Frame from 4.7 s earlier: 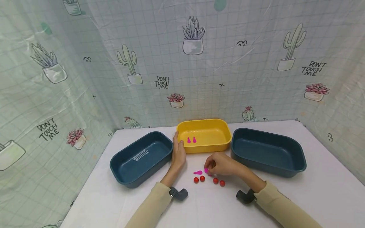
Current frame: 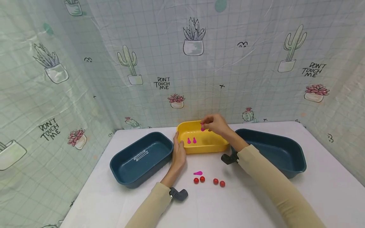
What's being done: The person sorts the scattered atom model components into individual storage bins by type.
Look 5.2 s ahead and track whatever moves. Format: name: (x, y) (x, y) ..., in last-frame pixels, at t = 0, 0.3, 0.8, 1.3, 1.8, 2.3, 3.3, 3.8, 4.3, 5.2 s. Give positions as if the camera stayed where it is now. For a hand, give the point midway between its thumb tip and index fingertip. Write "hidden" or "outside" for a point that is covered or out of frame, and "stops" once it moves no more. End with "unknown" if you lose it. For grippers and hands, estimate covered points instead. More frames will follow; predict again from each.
pink teardrop-shaped model piece: (203, 128) (202, 128) (202, 132) (201, 138) stops
right hand: (200, 125) (200, 125) (199, 130) (198, 135) (198, 137) (198, 138) (199, 135) (198, 131) (199, 137) (200, 156)

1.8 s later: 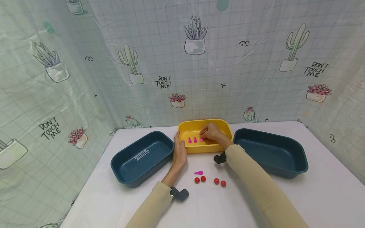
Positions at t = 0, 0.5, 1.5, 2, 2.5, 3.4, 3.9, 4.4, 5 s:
right hand: (199, 136) (199, 137) (200, 135) (199, 131) (200, 136) (201, 156) (198, 166) (197, 172) (199, 171)

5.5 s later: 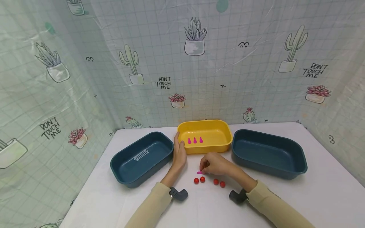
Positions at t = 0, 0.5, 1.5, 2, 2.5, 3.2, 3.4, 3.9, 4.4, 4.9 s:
pink teardrop-shaped model piece: (201, 172) (203, 170) (204, 165) (204, 157) (208, 145) (210, 127) (209, 128) (209, 131) (209, 138) (209, 139)
right hand: (200, 173) (201, 171) (201, 165) (202, 158) (205, 146) (208, 126) (207, 126) (206, 129) (206, 135) (206, 136)

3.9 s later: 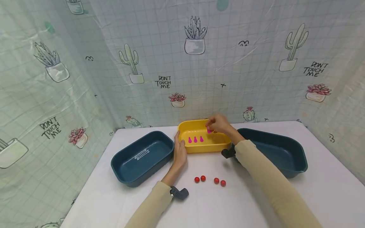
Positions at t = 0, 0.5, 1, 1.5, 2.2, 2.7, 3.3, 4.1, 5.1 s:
pink teardrop-shaped model piece: (209, 130) (209, 137) stops
right hand: (206, 128) (206, 134) (206, 136) (206, 136) (207, 135) (213, 124) (252, 119) (297, 132) (285, 138)

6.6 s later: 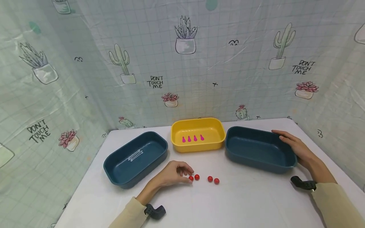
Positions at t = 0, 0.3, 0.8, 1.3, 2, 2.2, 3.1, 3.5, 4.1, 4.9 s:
red atom ball: (191, 179) (191, 179) (191, 179) (191, 176) (191, 170) (193, 168) (205, 148) (210, 143) (223, 133) (241, 132)
left hand: (192, 178) (192, 180) (191, 180) (190, 177) (190, 169) (191, 168) (203, 148) (209, 142) (222, 133) (241, 132)

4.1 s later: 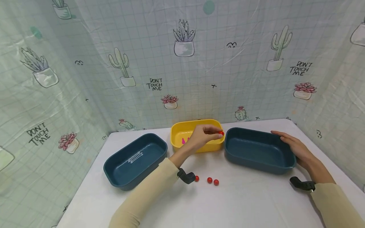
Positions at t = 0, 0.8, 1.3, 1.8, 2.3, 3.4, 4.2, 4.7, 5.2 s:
red atom ball: (221, 134) (240, 132) (253, 136) (263, 141) (261, 147) (276, 150) stops
left hand: (221, 134) (240, 133) (253, 137) (262, 144) (259, 149) (259, 145) (239, 137) (210, 150) (198, 167)

